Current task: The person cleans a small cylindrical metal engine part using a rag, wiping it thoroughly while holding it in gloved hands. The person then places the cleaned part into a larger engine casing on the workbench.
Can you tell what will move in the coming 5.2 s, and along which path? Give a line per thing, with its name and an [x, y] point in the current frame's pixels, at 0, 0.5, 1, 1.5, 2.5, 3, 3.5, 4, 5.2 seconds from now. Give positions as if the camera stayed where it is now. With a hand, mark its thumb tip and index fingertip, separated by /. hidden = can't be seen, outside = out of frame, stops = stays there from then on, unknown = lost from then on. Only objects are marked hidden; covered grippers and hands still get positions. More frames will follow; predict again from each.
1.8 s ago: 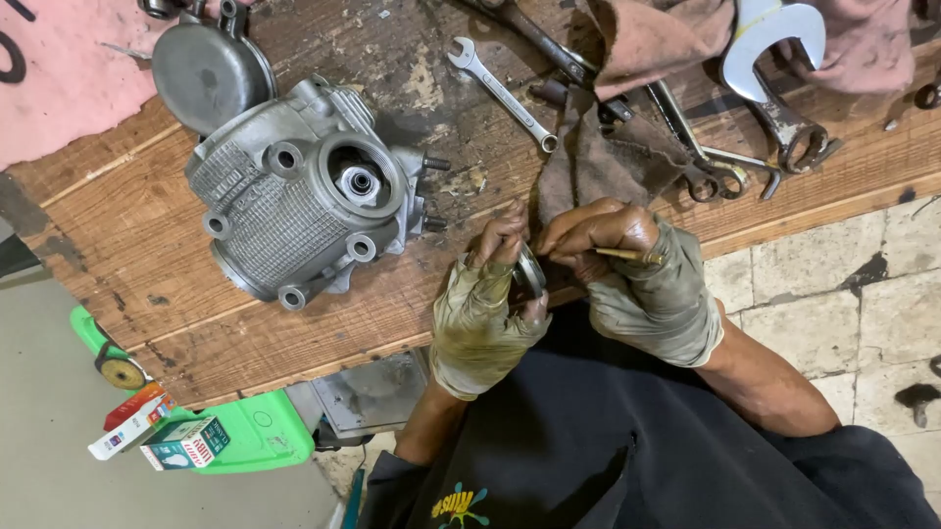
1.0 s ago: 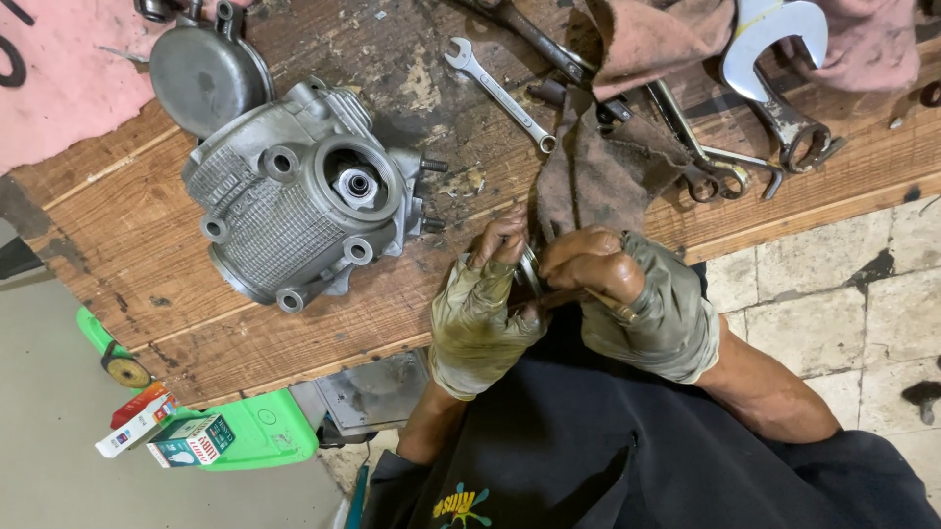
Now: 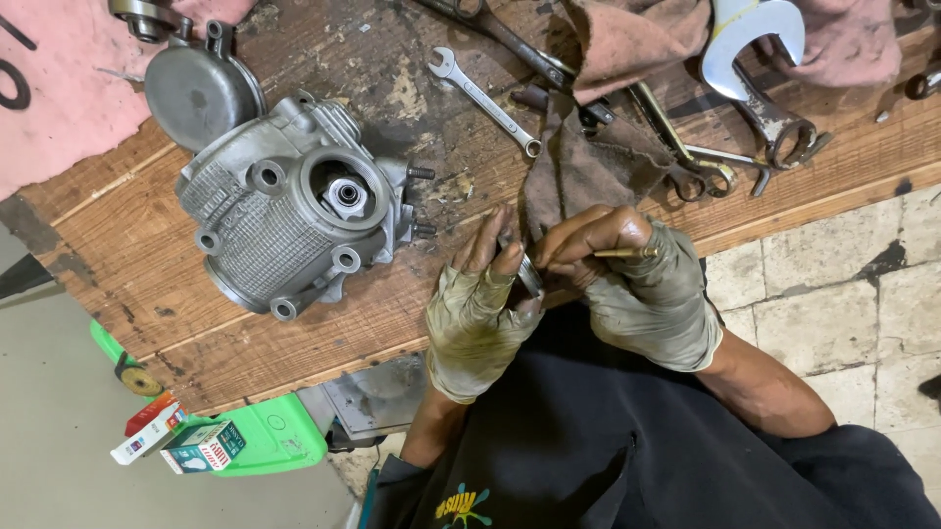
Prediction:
thin brass-handled pick tool: [610, 253] [608, 254] [591, 270] [583, 330] [609, 250] [587, 252] [583, 246] hidden [590, 238]
left hand: [530, 285]/[519, 246] [555, 282]/[492, 228] [529, 301]/[516, 238] [537, 271]/[519, 232] [556, 290]/[516, 241] [555, 283]/[522, 237] [554, 284]/[521, 238] [542, 277]/[525, 234] [556, 281]/[523, 233]
right hand: [570, 257]/[566, 257] [566, 250]/[569, 261] [565, 252]/[551, 250] [568, 287]/[552, 280] [555, 236]/[560, 253] [535, 230]/[530, 248] [535, 228]/[532, 243] [559, 259]/[536, 248] [537, 217]/[535, 232]

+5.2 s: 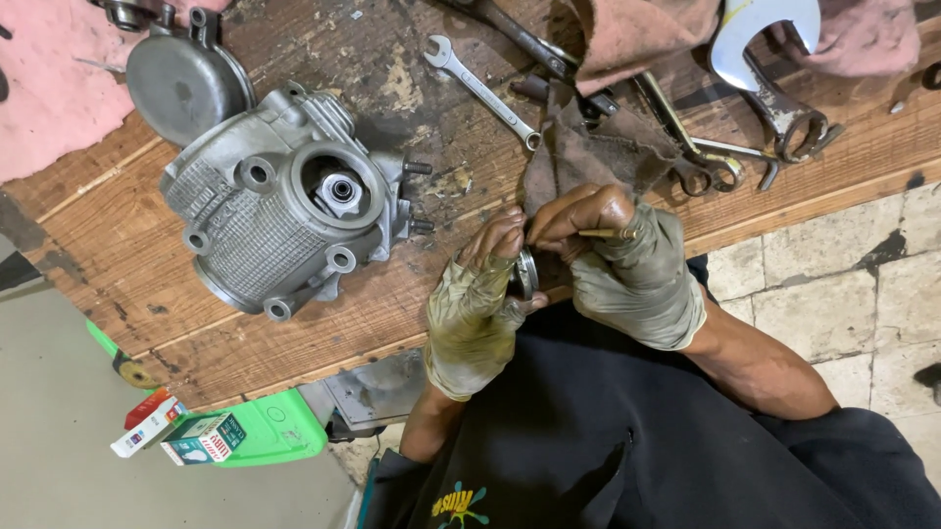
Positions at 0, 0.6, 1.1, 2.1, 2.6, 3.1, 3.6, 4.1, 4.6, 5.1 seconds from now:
small round metal cap: [523, 272] [518, 268] [515, 271] [522, 276] [522, 277] [527, 285] [523, 291] [539, 289] [535, 282] [540, 281]
dirty gray-brown rag: [585, 156] [585, 156] [585, 156] [579, 221] [570, 220] [565, 221] [573, 225] [577, 231] [575, 238] [572, 244]
thin brass-handled pick tool: [593, 234] [548, 139] [508, 55] [478, 60] stops
left hand: [557, 278]/[523, 229] [551, 283]/[508, 236] [546, 290]/[502, 236] [565, 307]/[501, 239] [562, 298]/[504, 233] [541, 288]/[514, 246] [540, 291]/[491, 241] [546, 288]/[525, 247] [566, 303]/[521, 237] [562, 297]/[536, 247]
right hand: [538, 212]/[536, 229] [633, 201]/[632, 203] [571, 99]/[543, 99] [603, 277]/[621, 257] [553, 296]/[552, 263] [547, 283]/[551, 271] [548, 293]/[555, 282] [549, 282]/[562, 271] [561, 274]/[572, 259] [539, 309]/[557, 291]

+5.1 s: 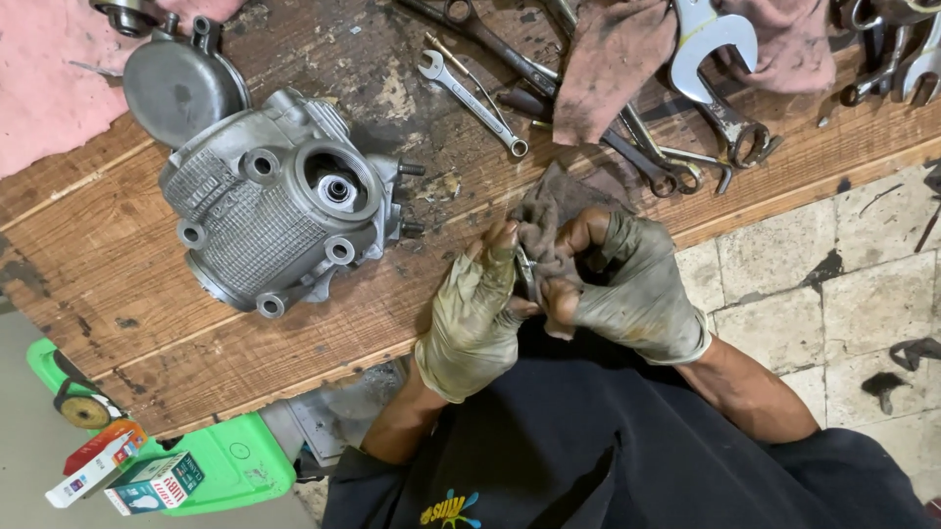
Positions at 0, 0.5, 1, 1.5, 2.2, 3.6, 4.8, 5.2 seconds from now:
small round metal cap: [525, 272] [518, 272] [513, 267] [496, 258] [507, 266] [509, 270] [510, 270] [523, 274]
left hand: [545, 288]/[521, 238] [538, 286]/[504, 234] [539, 286]/[507, 230] [525, 283]/[476, 219] [539, 284]/[504, 223] [531, 280]/[502, 234] [541, 294]/[499, 229] [544, 287]/[517, 236]
right hand: [526, 294]/[543, 275] [526, 273]/[537, 255] [521, 270]/[538, 261] [560, 207]/[547, 209] [533, 261]/[534, 247] [525, 293]/[529, 263] [533, 291]/[542, 254] [520, 296]/[536, 269]

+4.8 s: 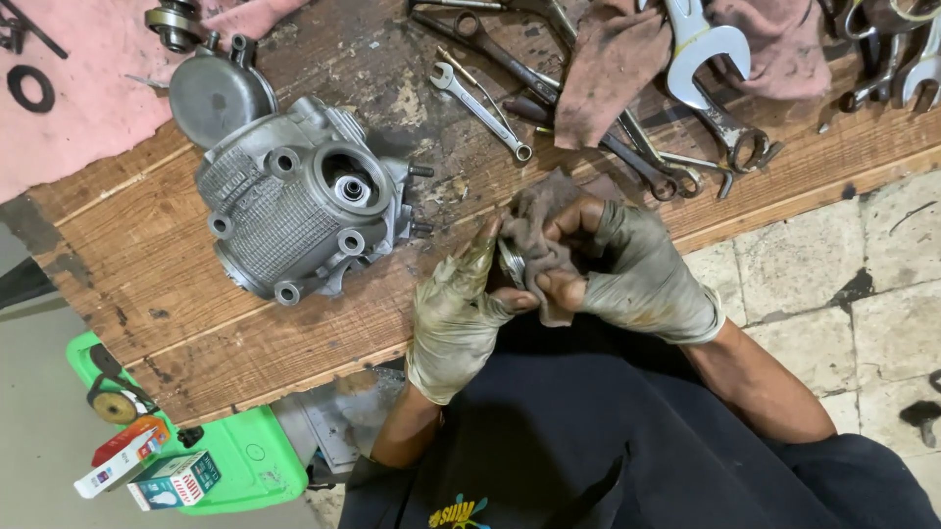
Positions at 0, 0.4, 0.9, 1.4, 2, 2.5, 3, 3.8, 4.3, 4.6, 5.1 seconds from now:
small round metal cap: [512, 264] [524, 270] [506, 245] [515, 259] [502, 248] [509, 252] [514, 256] [518, 252] [518, 257] [521, 258] [509, 253]
left hand: [542, 289]/[501, 225] [545, 284]/[519, 232] [535, 271]/[493, 210] [528, 271]/[502, 226] [533, 262]/[495, 213] [542, 274]/[500, 216] [542, 276]/[506, 222] [547, 279]/[511, 210] [540, 267]/[514, 223] [531, 265]/[518, 226] [524, 269]/[498, 222]
right hand: [533, 285]/[542, 250] [520, 288]/[535, 262] [549, 230]/[558, 203] [519, 263]/[526, 244] [522, 263]/[532, 225] [522, 276]/[525, 239] [513, 274]/[520, 248] [540, 248]/[547, 213] [526, 265]/[532, 240] [521, 266]/[537, 244] [539, 235]/[543, 213]

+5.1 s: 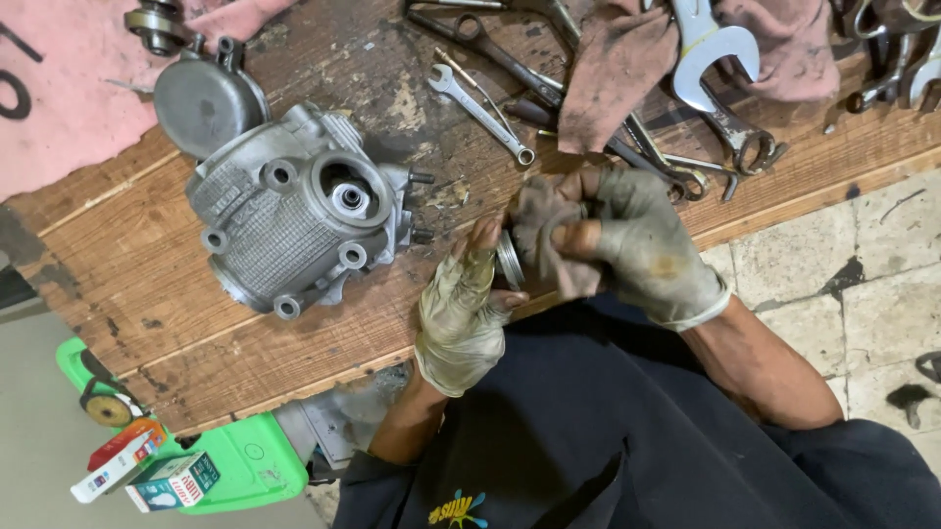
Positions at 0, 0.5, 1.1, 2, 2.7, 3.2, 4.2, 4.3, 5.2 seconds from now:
dirty gray-brown rag: [550, 234] [540, 240] [543, 245] [536, 237] [536, 243] [537, 246] [536, 236] [536, 236] [532, 242]
left hand: [524, 275]/[497, 227] [537, 280]/[509, 240] [533, 285]/[502, 235] [535, 289]/[506, 238] [532, 263]/[515, 232] [529, 290]/[478, 218] [533, 276]/[495, 217] [529, 279]/[500, 225] [533, 277]/[491, 231]
right hand: [541, 243]/[544, 220] [526, 279]/[542, 261] [519, 273]/[531, 230] [522, 246]/[527, 236] [518, 275]/[534, 257] [524, 253]/[526, 224] [528, 271]/[540, 231] [523, 281]/[535, 237] [516, 264]/[524, 229]

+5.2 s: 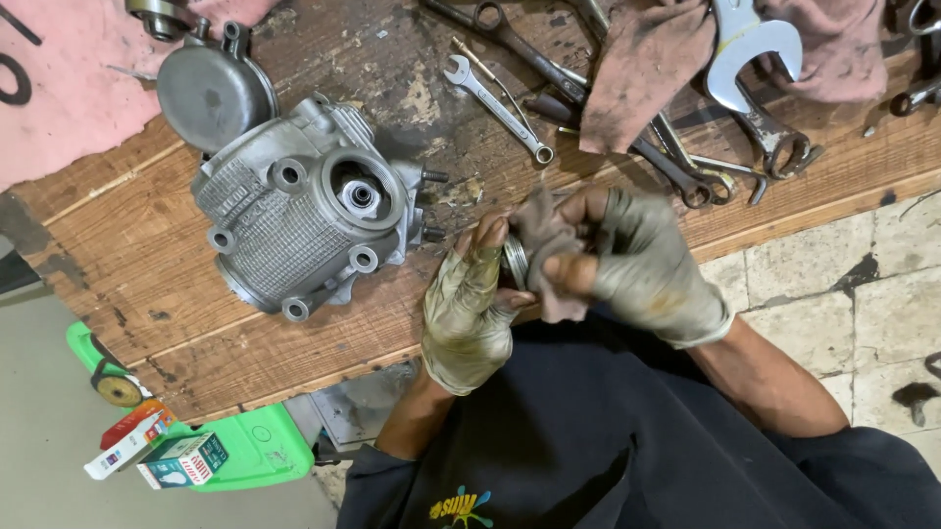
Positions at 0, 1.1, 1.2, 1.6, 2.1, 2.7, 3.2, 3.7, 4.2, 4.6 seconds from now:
small round metal cap: [513, 263] [517, 269] [522, 271] [530, 274] [525, 275] [517, 264] [514, 270] [523, 264] [525, 262] [507, 269]
dirty gray-brown rag: [547, 245] [547, 250] [549, 245] [557, 243] [555, 244] [556, 243] [549, 243] [556, 242] [556, 235] [544, 225]
left hand: [547, 281]/[505, 234] [542, 281]/[504, 222] [540, 290]/[513, 243] [554, 281]/[520, 220] [546, 297]/[519, 245] [535, 286]/[504, 236] [534, 280]/[498, 231] [560, 301]/[502, 220] [539, 286]/[509, 236] [529, 289]/[488, 242]
right hand: [530, 268]/[539, 232] [535, 272]/[541, 243] [535, 270]/[546, 240] [548, 280]/[558, 256] [548, 274]/[560, 251] [529, 263]/[541, 224] [535, 293]/[547, 268] [550, 282]/[568, 248] [533, 245]/[549, 222] [522, 282]/[537, 268]

